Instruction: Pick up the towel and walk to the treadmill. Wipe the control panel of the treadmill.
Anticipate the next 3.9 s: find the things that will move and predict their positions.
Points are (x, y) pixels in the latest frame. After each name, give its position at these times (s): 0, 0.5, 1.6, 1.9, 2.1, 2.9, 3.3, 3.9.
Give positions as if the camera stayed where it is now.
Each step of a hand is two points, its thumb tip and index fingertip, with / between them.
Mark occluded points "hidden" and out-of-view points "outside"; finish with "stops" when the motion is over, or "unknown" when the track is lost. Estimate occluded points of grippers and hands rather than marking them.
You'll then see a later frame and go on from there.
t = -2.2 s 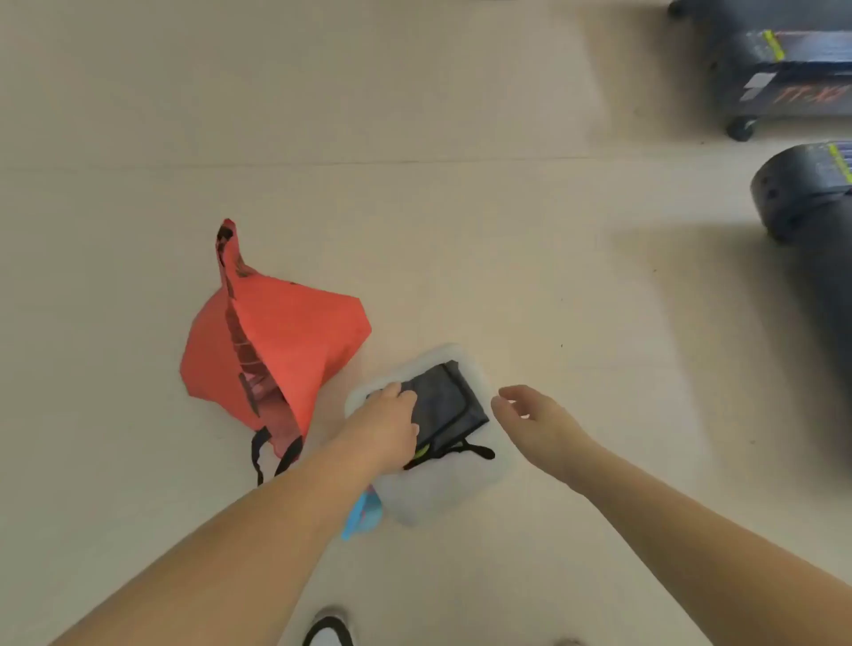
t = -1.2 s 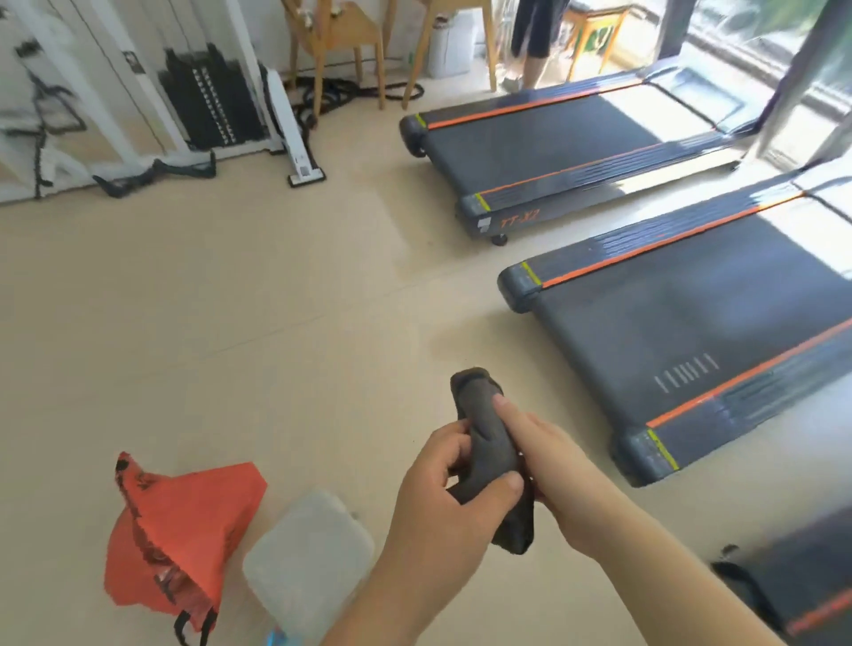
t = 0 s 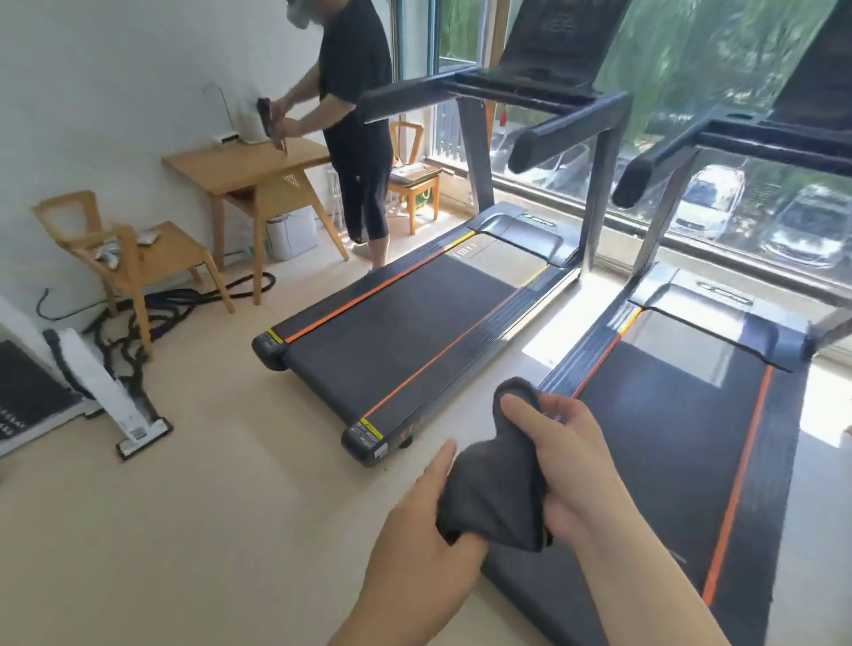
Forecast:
dark gray towel: (498, 477) (331, 264) (442, 171) (450, 120) (461, 75) (540, 19) (532, 9) (517, 7)
left hand: (484, 522)/(461, 441) (319, 274)/(333, 275) (438, 142)/(444, 154) (449, 90)/(457, 118) (464, 48)/(470, 73) (526, 11)/(527, 20) (524, 11)/(521, 9) outside/(524, 4)
right hand: (501, 401)/(518, 400) (345, 218)/(340, 225) (464, 172)/(465, 177) (466, 121)/(471, 123) (474, 64)/(480, 79) outside/(548, 9) outside/(537, 7) outside

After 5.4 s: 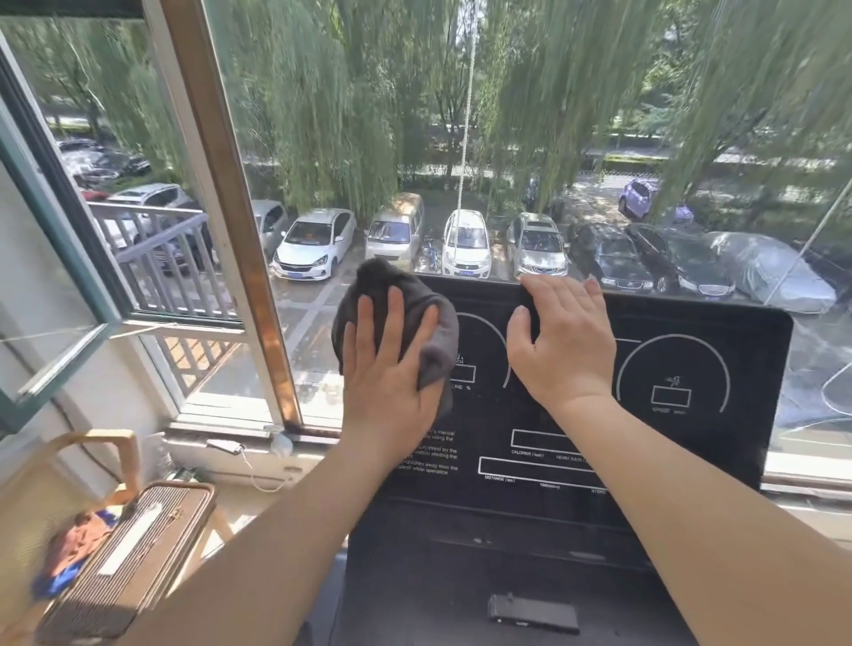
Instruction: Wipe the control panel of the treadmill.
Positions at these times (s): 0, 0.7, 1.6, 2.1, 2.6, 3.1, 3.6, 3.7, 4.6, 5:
dark gray towel: (397, 333) (501, 428) (397, 349) (423, 374) (481, 422) (585, 447) (604, 412) (628, 455) (677, 397) (726, 375)
left hand: (437, 368)/(429, 304) (497, 480)/(540, 428) (410, 397)/(434, 341) (413, 421)/(457, 376) (448, 466)/(505, 439) (565, 501)/(623, 458) (621, 475)/(647, 411) (610, 509)/(668, 468) (679, 464)/(728, 407) (731, 435)/(790, 385)
right hand: (525, 308)/(529, 281) (537, 284)/(524, 281) (521, 305)/(528, 281) (527, 300)/(529, 282) (621, 309)/(623, 286) (672, 311)/(645, 293) (685, 314)/(652, 288) (684, 312)/(657, 283) (800, 306)/(759, 302) (802, 294)/(757, 317)

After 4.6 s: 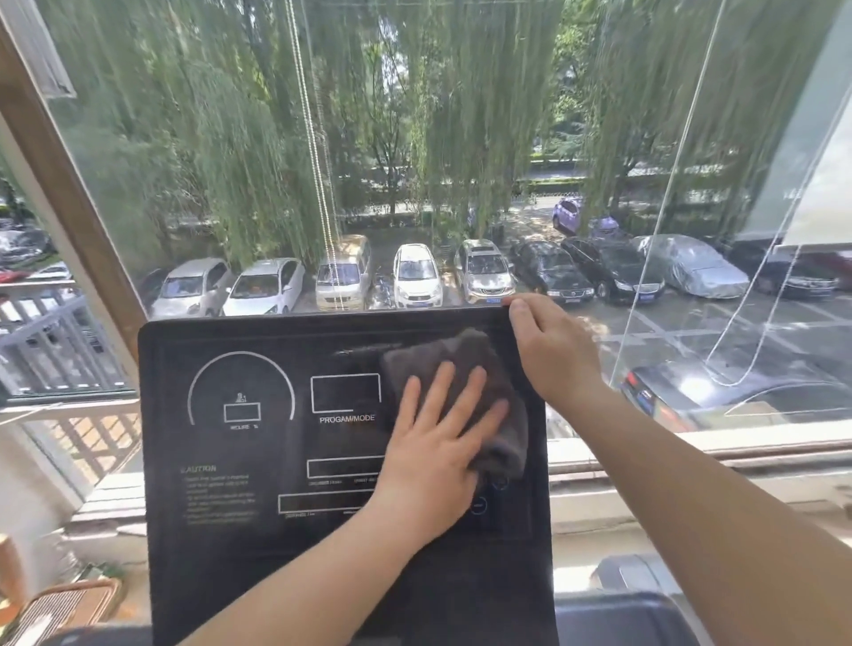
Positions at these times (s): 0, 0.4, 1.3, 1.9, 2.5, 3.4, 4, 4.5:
dark gray towel: (459, 400) (492, 371) (488, 471) (505, 505) (502, 560) (486, 582) (444, 568) (325, 582)
left hand: (468, 465)/(499, 402) (505, 428)/(541, 372) (448, 499)/(501, 483) (486, 532)/(515, 524) (502, 613)/(523, 591) (484, 598)/(486, 593) (434, 569)/(434, 584) (310, 580)/(315, 605)
right hand: (523, 300)/(506, 300) (521, 289)/(508, 314) (514, 319)/(505, 296) (544, 456)/(515, 473) (552, 439)/(523, 468) (549, 499)/(524, 507) (548, 490)/(539, 486) (549, 497)/(541, 488)

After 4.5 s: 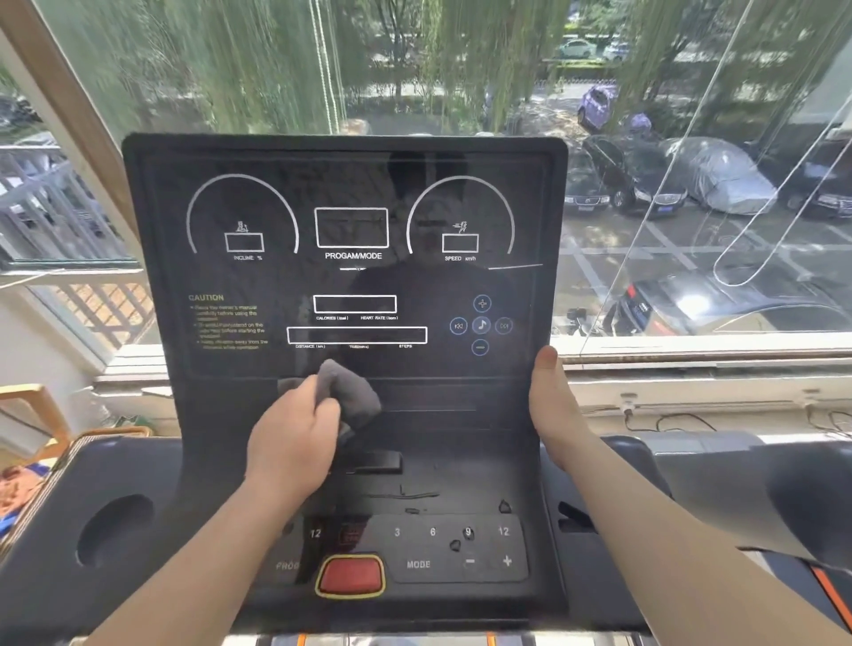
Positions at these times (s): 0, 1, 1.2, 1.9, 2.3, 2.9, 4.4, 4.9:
dark gray towel: (335, 400) (257, 402) (182, 382) (281, 374) (274, 293) (223, 481) (199, 527) (182, 535)
left hand: (321, 398)/(326, 415) (251, 413)/(247, 416) (164, 386)/(181, 388) (264, 404)/(287, 377) (275, 323)/(280, 285) (219, 508)/(227, 472) (152, 502)/(167, 495) (148, 507)/(168, 494)
right hand: (550, 346)/(541, 344) (383, 389)/(382, 369) (347, 375)/(335, 374) (298, 138)/(315, 137) (299, 160)/(315, 129) (238, 438)/(225, 430) (172, 583)/(208, 549) (158, 585)/(192, 554)

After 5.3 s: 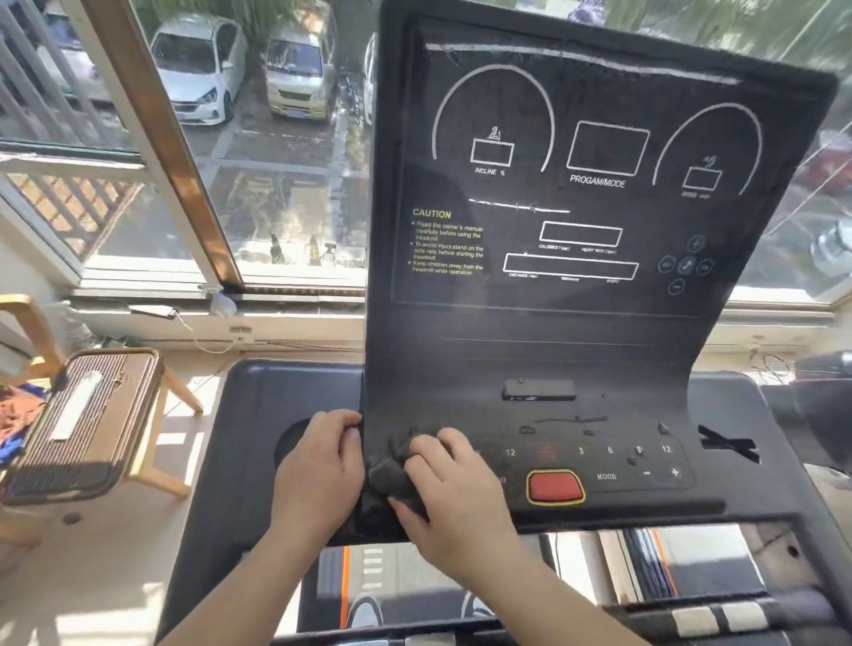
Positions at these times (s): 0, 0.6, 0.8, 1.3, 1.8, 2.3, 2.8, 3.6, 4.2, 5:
dark gray towel: (399, 473) (529, 429) (452, 461) (568, 444) (634, 420) (643, 433) (641, 391) (434, 405) (418, 448) (437, 429)
left hand: (351, 427)/(360, 419) (393, 427)/(399, 430) (396, 430)/(401, 428) (394, 430)/(405, 429) (453, 399)/(449, 432) (621, 460)/(614, 480) (560, 457)/(565, 478) (435, 449)/(453, 467) (362, 434)/(367, 431) (382, 444)/(383, 434)
right hand: (398, 492)/(415, 477) (507, 450)/(536, 444) (444, 480)/(466, 461) (557, 463)/(580, 456) (615, 439)/(639, 432) (629, 453)/(653, 452) (631, 405)/(645, 395) (428, 406)/(440, 392) (416, 458)/(433, 448) (438, 448)/(449, 442)

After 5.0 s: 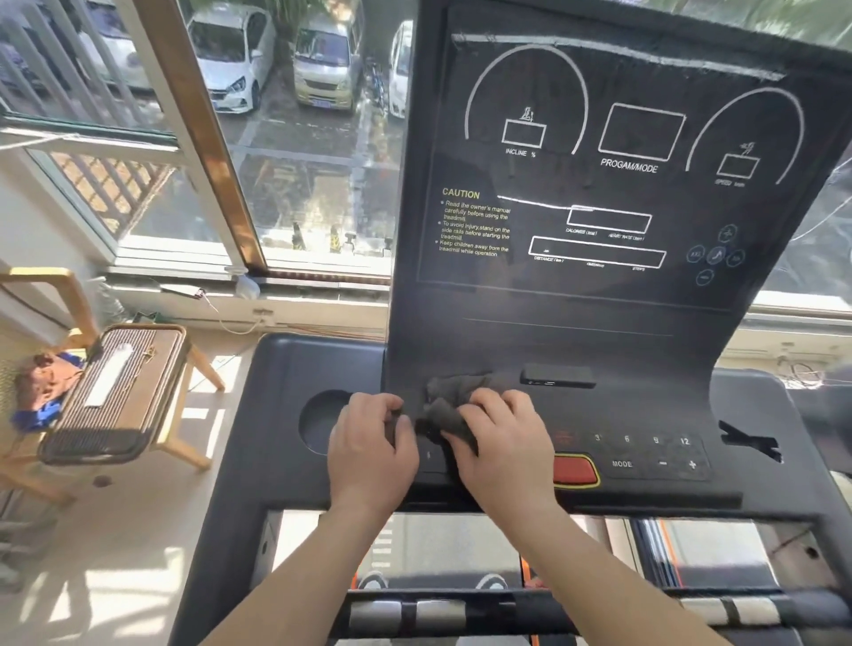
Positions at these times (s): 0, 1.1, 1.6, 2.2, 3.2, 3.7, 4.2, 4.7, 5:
dark gray towel: (455, 406) (697, 422) (689, 419) (795, 467) (768, 472) (691, 437) (711, 429) (719, 466) (686, 405)
left hand: (401, 417)/(403, 408) (657, 470)/(666, 454) (654, 466)/(676, 453) (804, 457)/(736, 439) (801, 469)/(748, 439) (726, 471)/(711, 421) (733, 452)/(714, 411) (740, 507)/(730, 469) (695, 418)/(689, 382)
right hand: (456, 425)/(466, 420) (694, 439)/(706, 430) (686, 440)/(701, 421) outside/(801, 440) (797, 441)/(795, 448) (757, 413)/(745, 399) (745, 421)/(717, 399) (731, 415)/(709, 404) (730, 412)/(707, 404)

